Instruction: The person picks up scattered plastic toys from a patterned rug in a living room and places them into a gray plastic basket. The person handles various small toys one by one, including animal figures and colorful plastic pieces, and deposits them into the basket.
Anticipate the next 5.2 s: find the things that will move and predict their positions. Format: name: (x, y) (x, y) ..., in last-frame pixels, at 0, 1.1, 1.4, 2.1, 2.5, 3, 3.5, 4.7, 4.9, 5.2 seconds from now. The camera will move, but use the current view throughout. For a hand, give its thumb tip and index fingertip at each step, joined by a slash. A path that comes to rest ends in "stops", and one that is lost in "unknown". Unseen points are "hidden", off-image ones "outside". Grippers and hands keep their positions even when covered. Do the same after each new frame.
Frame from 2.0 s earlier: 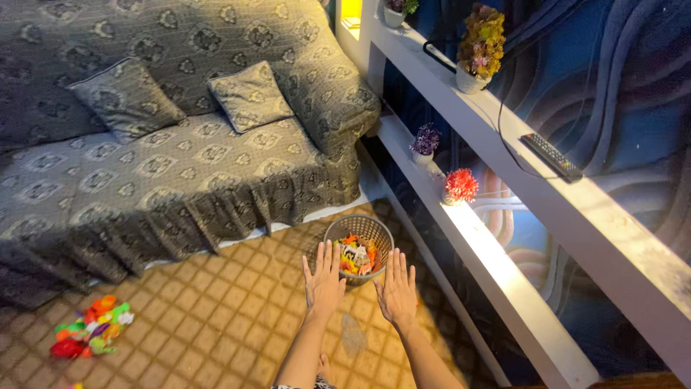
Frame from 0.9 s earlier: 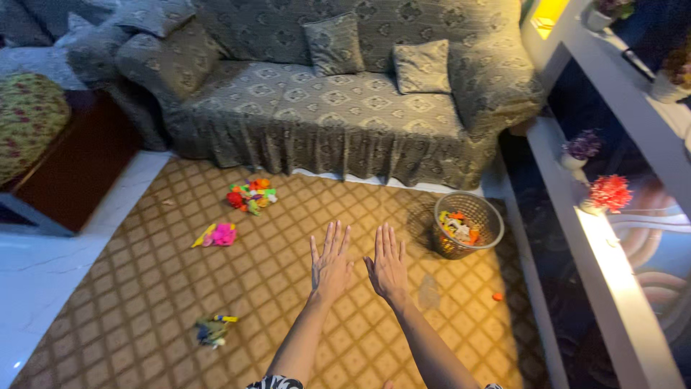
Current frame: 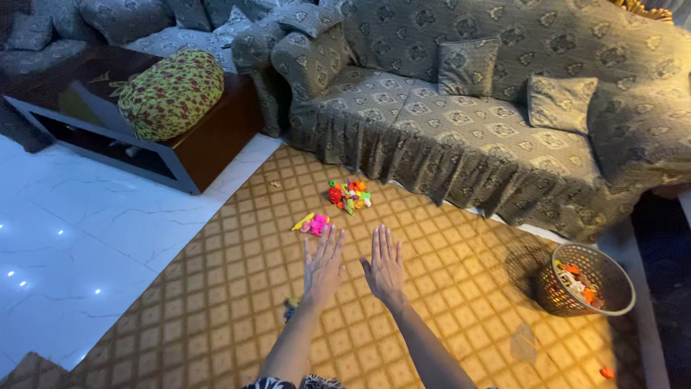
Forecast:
small beige animal figure: (275, 185) (275, 185) (275, 185) (275, 185) (275, 185) (275, 185) (275, 185) (301, 218) (303, 220) (300, 209)
left hand: (343, 268)/(342, 229) (254, 195)/(248, 161) (230, 179)/(226, 145) (219, 156)/(220, 126) (232, 137)/(235, 111) (247, 140)/(251, 118) (267, 165)/(274, 148) (291, 228)/(298, 216) (292, 228)/(299, 215) (292, 214)/(296, 206)
right hand: (361, 260)/(377, 230) (278, 192)/(287, 165) (259, 179)/(268, 152) (251, 153)/(260, 129) (256, 140)/(267, 117) (262, 147)/(273, 127) (279, 171)/(289, 155) (298, 226)/(307, 213) (301, 228)/(306, 216) (298, 213)/(302, 202)

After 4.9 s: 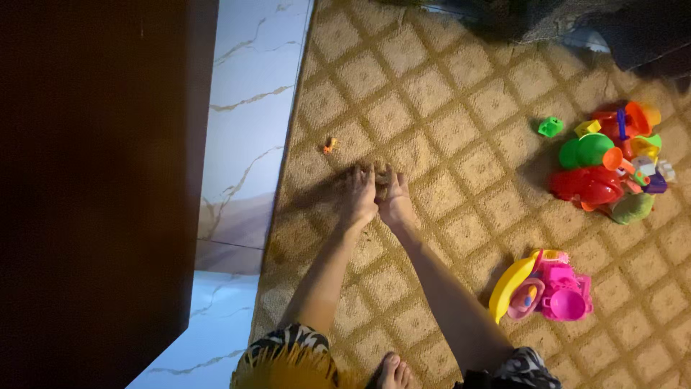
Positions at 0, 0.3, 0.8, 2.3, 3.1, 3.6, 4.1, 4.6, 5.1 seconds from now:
small beige animal figure: (380, 171) (388, 174) (421, 168) hidden hidden hidden hidden hidden hidden
left hand: (365, 203)/(369, 161) (372, 194)/(373, 162) (402, 174)/(399, 129) unknown
right hand: (384, 196)/(387, 162) (392, 197)/(396, 160) (430, 188)/(433, 148) unknown

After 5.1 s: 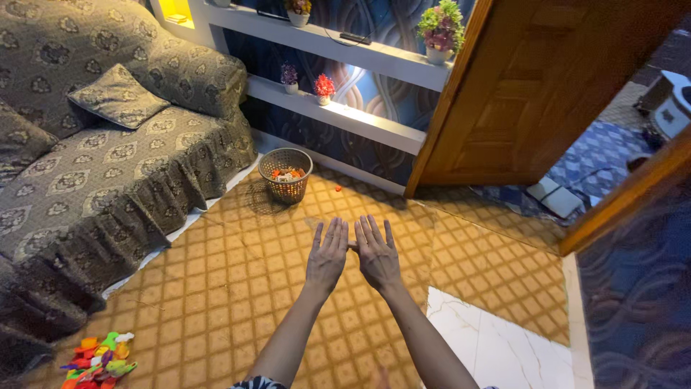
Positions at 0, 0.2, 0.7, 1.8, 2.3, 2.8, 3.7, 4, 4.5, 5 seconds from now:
small beige animal figure: hidden hidden hidden (304, 119) (290, 123) (287, 150) (298, 201) (303, 207) (302, 200) hidden
left hand: (342, 247)/(344, 223) (344, 219)/(344, 196) (349, 164)/(345, 143) (295, 120)/(295, 123) (282, 125)/(283, 126) (280, 157)/(278, 158) (294, 204)/(296, 206) (297, 209)/(299, 212) (299, 199)/(295, 204) (296, 180)/(286, 172)
right hand: (354, 245)/(358, 222) (354, 218)/(358, 196) (357, 158)/(356, 140) (309, 116)/(310, 113) (298, 116)/(294, 116) (295, 139)/(293, 139) (304, 196)/(303, 196) (305, 204)/(304, 204) (304, 196)/(302, 199) (301, 179)/(295, 165)

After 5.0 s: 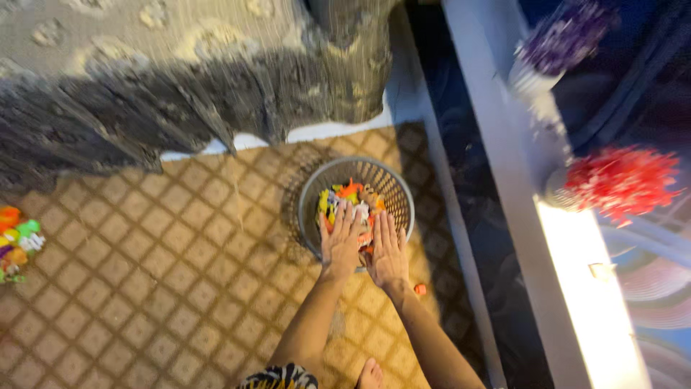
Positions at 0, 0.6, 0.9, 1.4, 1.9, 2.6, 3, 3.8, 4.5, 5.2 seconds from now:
left hand: (357, 237)/(357, 208) (354, 276)/(365, 225) (347, 285)/(359, 225) (328, 350)/(327, 290) outside outside outside unknown
right hand: (361, 252)/(380, 216) (381, 282)/(419, 237) (384, 290)/(440, 245) (384, 348)/(453, 291) outside outside outside unknown

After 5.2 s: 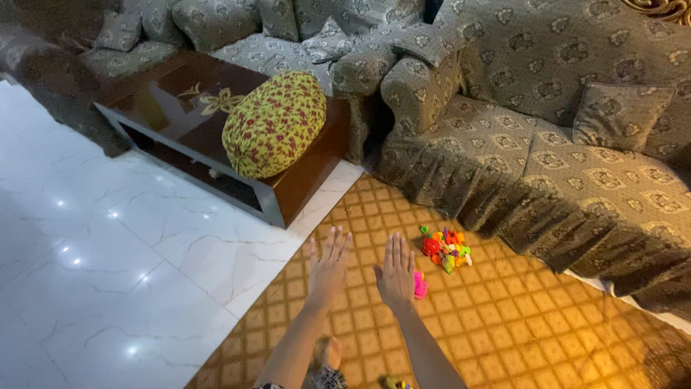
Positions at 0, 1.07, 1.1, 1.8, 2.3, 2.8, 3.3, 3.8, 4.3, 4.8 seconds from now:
small orange-brown animal figure: hidden hidden hidden hidden (342, 179) (342, 179) (349, 184) (340, 140) (321, 56) (292, 27)
left hand: (339, 267)/(348, 232) (344, 185)/(353, 156) (344, 183)/(353, 154) (337, 191)/(344, 166) (344, 224)/(349, 204) (361, 258)/(362, 238) (366, 263)/(367, 244) (366, 232)/(372, 228) (360, 194)/(366, 188) (365, 168)/(366, 169)
right hand: (376, 266)/(392, 237) (361, 188)/(374, 164) (361, 188)/(374, 164) (352, 192)/(365, 174) (356, 220)/(365, 205) (365, 257)/(372, 244) (376, 247)/(375, 247) (369, 233)/(370, 229) (385, 195)/(382, 199) (375, 182)/(380, 177)

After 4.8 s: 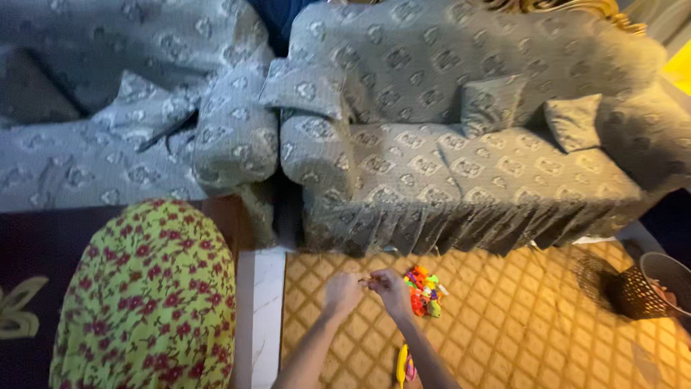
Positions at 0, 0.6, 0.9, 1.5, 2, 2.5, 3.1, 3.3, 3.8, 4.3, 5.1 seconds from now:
small orange-brown animal figure: (367, 281) (509, 377) outside outside outside outside hidden hidden hidden outside outside
left hand: (365, 282)/(362, 281) (411, 293)/(410, 284) (451, 305)/(450, 297) (486, 333)/(485, 323) (508, 382)/(510, 372) outside outside outside outside outside outside
right hand: (372, 284)/(373, 275) (414, 291)/(415, 277) (452, 302)/(451, 289) (525, 346)/(518, 332) outside outside outside outside outside outside outside

